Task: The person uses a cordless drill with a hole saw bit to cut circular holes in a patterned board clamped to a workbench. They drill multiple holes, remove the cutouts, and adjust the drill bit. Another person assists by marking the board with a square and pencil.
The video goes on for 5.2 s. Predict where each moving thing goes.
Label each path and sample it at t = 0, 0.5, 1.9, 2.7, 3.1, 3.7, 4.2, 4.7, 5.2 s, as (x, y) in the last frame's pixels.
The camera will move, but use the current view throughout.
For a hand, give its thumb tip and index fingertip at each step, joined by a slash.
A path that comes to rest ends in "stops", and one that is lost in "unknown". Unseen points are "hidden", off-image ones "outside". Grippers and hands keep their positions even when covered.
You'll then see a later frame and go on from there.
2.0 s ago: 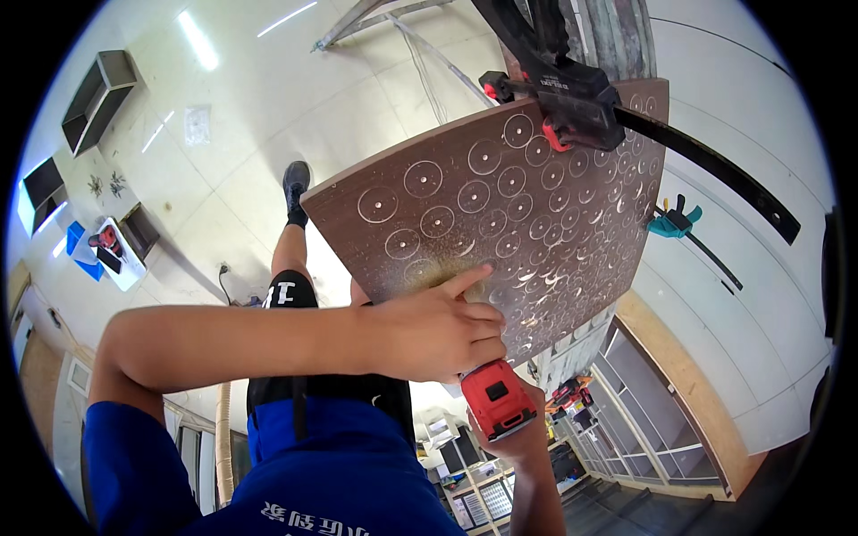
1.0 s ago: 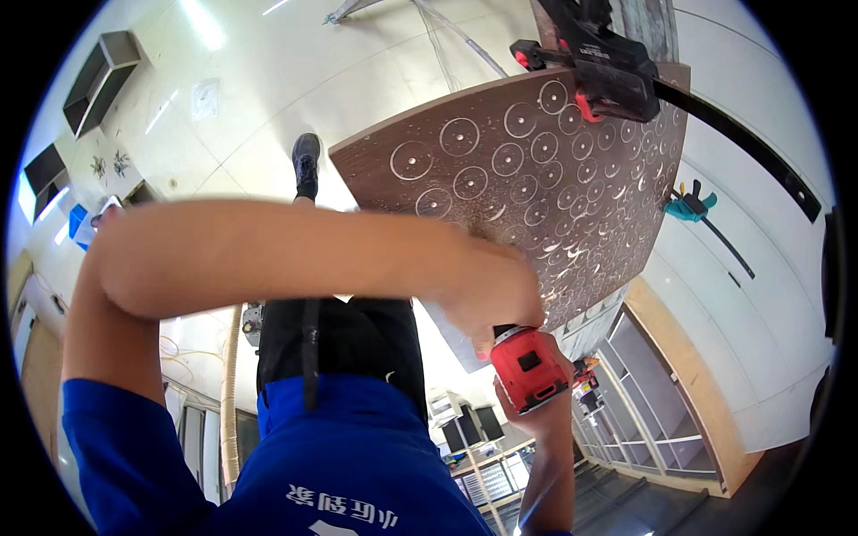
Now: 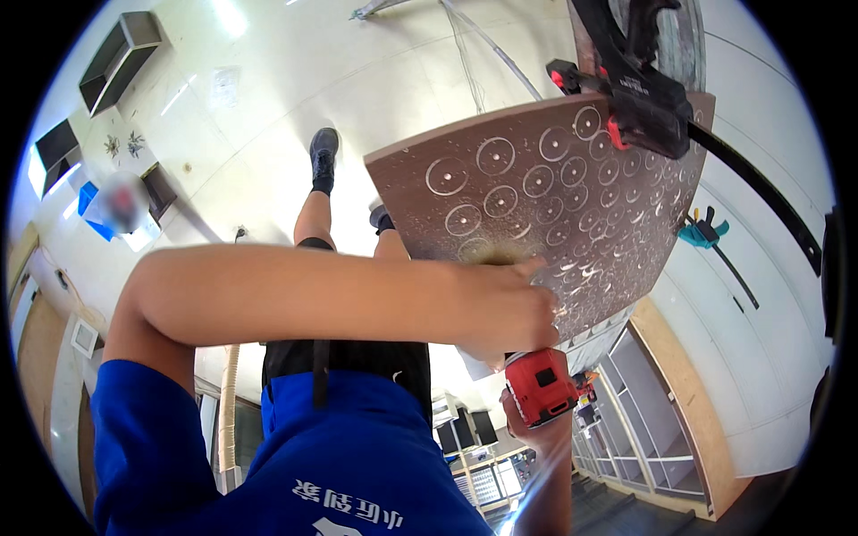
left hand: (498, 353)/(528, 339) (423, 225)/(412, 171) (429, 209)/(403, 186) (430, 209)/(398, 193) (429, 209)/(400, 190) (428, 209)/(400, 190) (422, 211)/(409, 175) (425, 212)/(412, 175) (427, 209)/(403, 185)
right hand: (504, 397)/(529, 359) (507, 396)/(518, 372) (522, 391)/(526, 374) stops

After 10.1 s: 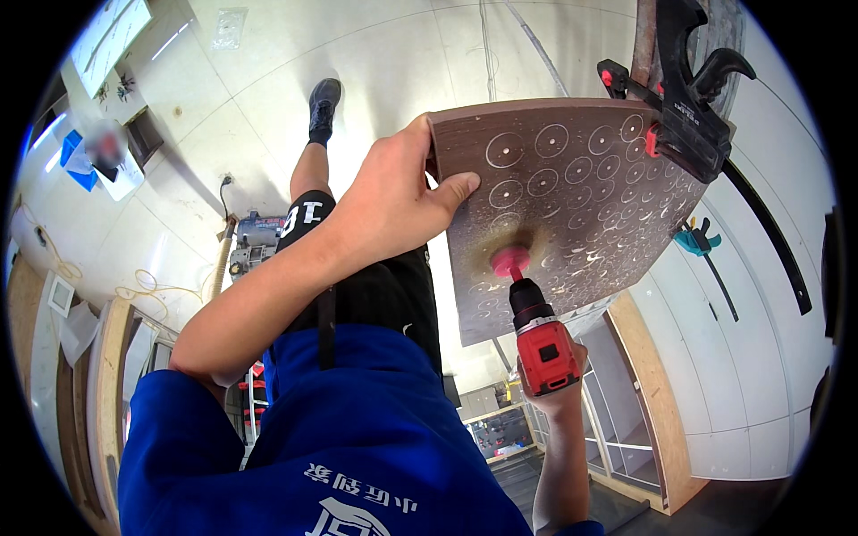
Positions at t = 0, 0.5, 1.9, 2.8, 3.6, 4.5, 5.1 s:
red and black cordless drill with hole saw: (543, 343) (543, 345) (534, 344) (534, 342) (534, 344) (526, 322) (509, 304)
left hand: (471, 181)/(457, 146) (470, 181)/(450, 153) (469, 176)/(452, 145) (466, 178)/(449, 147) (467, 179)/(450, 146) (460, 170)/(451, 134) (469, 347)/(461, 298)
right hand: (521, 357)/(532, 337) (522, 356)/(530, 335) (514, 360)/(528, 325) (514, 359)/(528, 325) (515, 360)/(527, 330) (500, 348)/(510, 329) (559, 323)/(574, 300)

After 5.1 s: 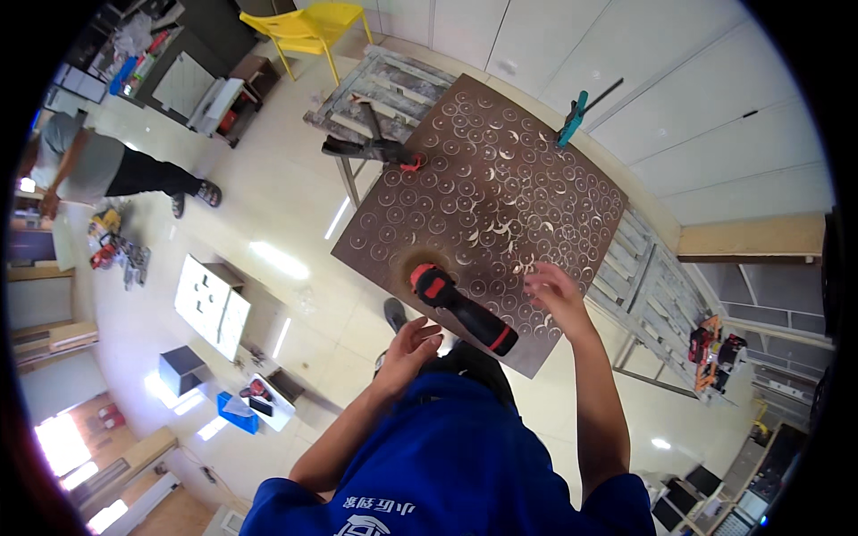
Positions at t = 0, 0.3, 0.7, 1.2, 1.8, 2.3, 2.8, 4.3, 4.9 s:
red and black cordless drill with hole saw: (453, 300) (428, 306) (424, 310) (429, 312) (430, 308) (461, 290) (466, 278) (458, 292) (451, 298)
left hand: (434, 336)/(431, 322) (432, 303)/(437, 296) (433, 302)/(424, 301) (433, 303)/(428, 306) (435, 305)/(439, 299) (483, 310)/(488, 295) (503, 295)/(501, 286) (486, 287)/(488, 284) (452, 288)/(467, 286)
right hand: (535, 286)/(536, 264) (556, 335)/(565, 324) (524, 345)/(534, 328) (523, 353)/(532, 336) (554, 339)/(583, 300) (499, 344)/(511, 307) (502, 329)/(503, 295) (506, 327)/(524, 309) (488, 335)/(508, 310)

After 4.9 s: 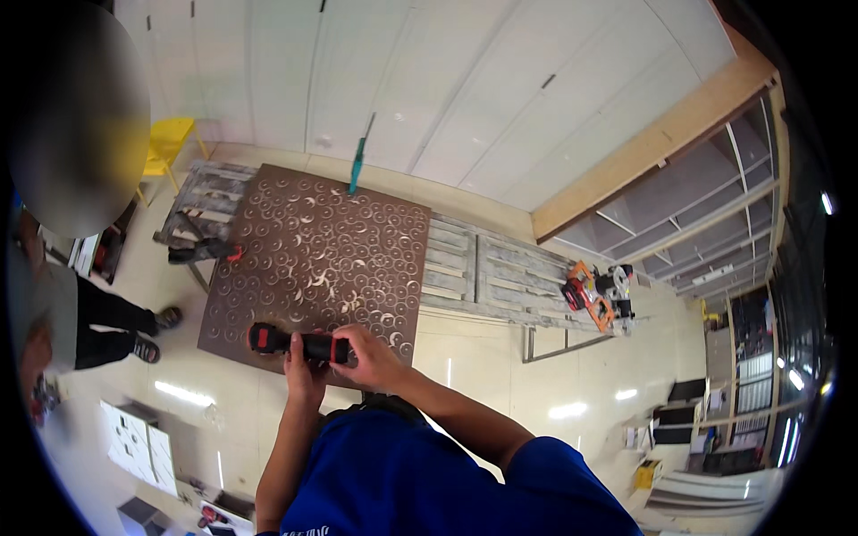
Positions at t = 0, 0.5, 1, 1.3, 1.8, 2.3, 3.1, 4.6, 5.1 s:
red and black cordless drill with hole saw: (290, 343) (297, 343) (272, 339) (269, 334) (274, 340) stops
left hand: (292, 337)/(308, 333) (293, 336)/(306, 334) (332, 360)/(339, 353) (335, 349)/(343, 340) (347, 331)/(348, 322) (333, 341)/(329, 336) (371, 495)/(371, 492) (401, 486)/(398, 485) (403, 483)/(399, 482)
right hand: (335, 364)/(338, 336) (334, 364)/(334, 336) (339, 365)/(347, 339) (345, 362)/(354, 323) (343, 365)/(349, 311) (376, 366)/(374, 324) (418, 336)/(427, 327) (400, 338)/(397, 347) (399, 343)/(391, 348)

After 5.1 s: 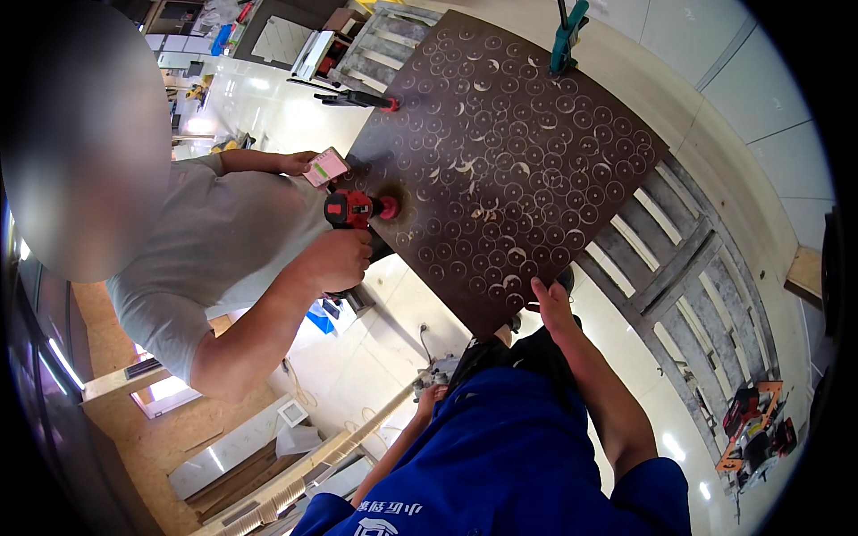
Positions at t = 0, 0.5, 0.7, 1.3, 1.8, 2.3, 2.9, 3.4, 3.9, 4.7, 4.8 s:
left hand: (446, 390)/(447, 386) (446, 392)/(449, 386) (449, 389)/(452, 385) (456, 373)/(458, 373) (446, 377)/(451, 378) (451, 370)/(455, 370) (454, 375)/(460, 378) (457, 374)/(462, 374) (454, 374)/(458, 373) (393, 342)/(392, 332) (387, 339)/(385, 329)
right hand: (534, 279)/(529, 275) (536, 279)/(530, 284) (536, 279)/(529, 277) (555, 267)/(554, 268) (569, 294)/(571, 290) (560, 294)/(561, 287) (563, 300)/(564, 293) (553, 301)/(554, 294) (545, 306)/(542, 318) (460, 343)/(470, 328) (455, 340)/(466, 323)

